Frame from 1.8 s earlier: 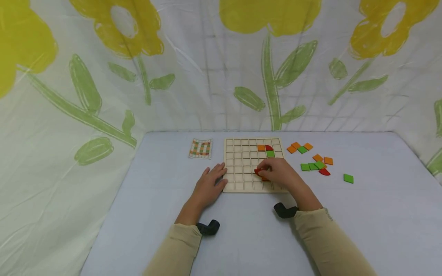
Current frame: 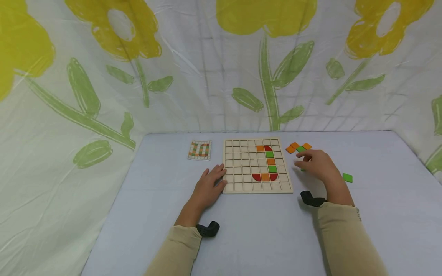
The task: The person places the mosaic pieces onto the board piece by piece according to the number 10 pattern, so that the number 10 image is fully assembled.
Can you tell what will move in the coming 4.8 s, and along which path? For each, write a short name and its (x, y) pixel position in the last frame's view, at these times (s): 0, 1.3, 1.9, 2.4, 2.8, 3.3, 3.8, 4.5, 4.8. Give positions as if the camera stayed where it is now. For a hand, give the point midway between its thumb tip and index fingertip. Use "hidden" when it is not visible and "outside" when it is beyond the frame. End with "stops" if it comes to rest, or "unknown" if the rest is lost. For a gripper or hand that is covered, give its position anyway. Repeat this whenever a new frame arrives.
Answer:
green square tile: (303, 169) (303, 166) (272, 164) (257, 170) stops
right hand: (293, 160) (301, 167) (271, 165) (255, 171) (253, 170) (254, 170) (257, 167) (300, 152) (309, 156)

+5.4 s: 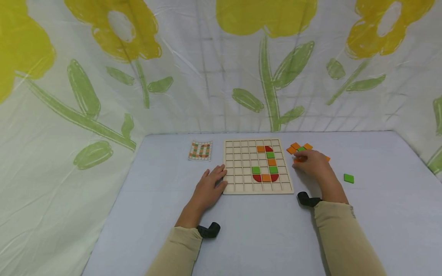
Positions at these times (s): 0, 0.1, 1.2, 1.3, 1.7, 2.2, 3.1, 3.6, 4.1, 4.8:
orange square tile: (299, 159) (298, 160) (283, 158) (275, 158) (256, 161) stops
green square tile: (301, 149) (301, 149) (301, 149) (301, 149) (301, 149) (301, 149) (301, 149) (301, 151) (294, 154) (290, 152)
right hand: (292, 160) (293, 160) (281, 159) (274, 159) (254, 161) (252, 162) (270, 152) (294, 152) (292, 153) (286, 153)

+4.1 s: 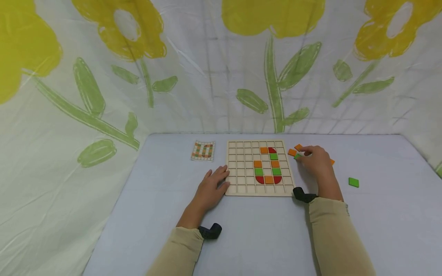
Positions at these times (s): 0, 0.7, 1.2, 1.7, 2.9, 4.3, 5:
green square tile: (298, 156) (294, 154) (259, 156) stops
red quarter-circle tile: (329, 177) (329, 177) (329, 177) (329, 177) (329, 177) (302, 168) (279, 159)
right hand: (296, 155) (289, 155) (255, 156) (253, 157) (324, 168) (297, 170) (275, 159)

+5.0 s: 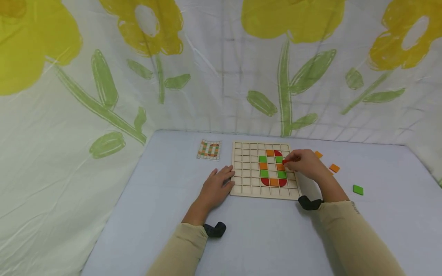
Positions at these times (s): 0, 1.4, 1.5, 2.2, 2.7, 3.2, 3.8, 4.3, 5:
red quarter-circle tile: (285, 162) (262, 153) stops
orange square tile: (298, 157) (298, 157) (298, 157) (298, 157) (298, 157) (298, 157) (298, 156) (287, 150) (239, 151)
right hand: (282, 162) (257, 153) (257, 152) (261, 152) (281, 144) (296, 151) (296, 158) (283, 151) (237, 151)

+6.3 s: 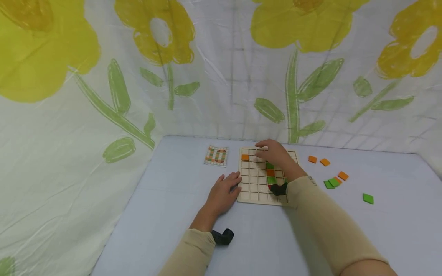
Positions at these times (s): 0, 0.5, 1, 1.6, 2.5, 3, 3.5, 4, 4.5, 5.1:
green square tile: (334, 182) (334, 182) (334, 182) (330, 176) (264, 158) (254, 157) stops
right hand: (254, 150) (305, 158) (328, 182) (325, 176) (261, 160) (251, 157) (250, 158) (251, 157) (285, 148) (311, 159)

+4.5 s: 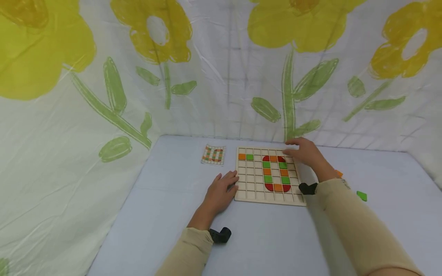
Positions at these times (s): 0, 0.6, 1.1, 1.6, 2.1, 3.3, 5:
orange square tile: (308, 158) (308, 158) (308, 158) (284, 152) (254, 159) (250, 163) (250, 163)
right hand: (282, 147) (306, 158) (306, 158) (282, 153) (252, 160) (248, 162) (319, 183)

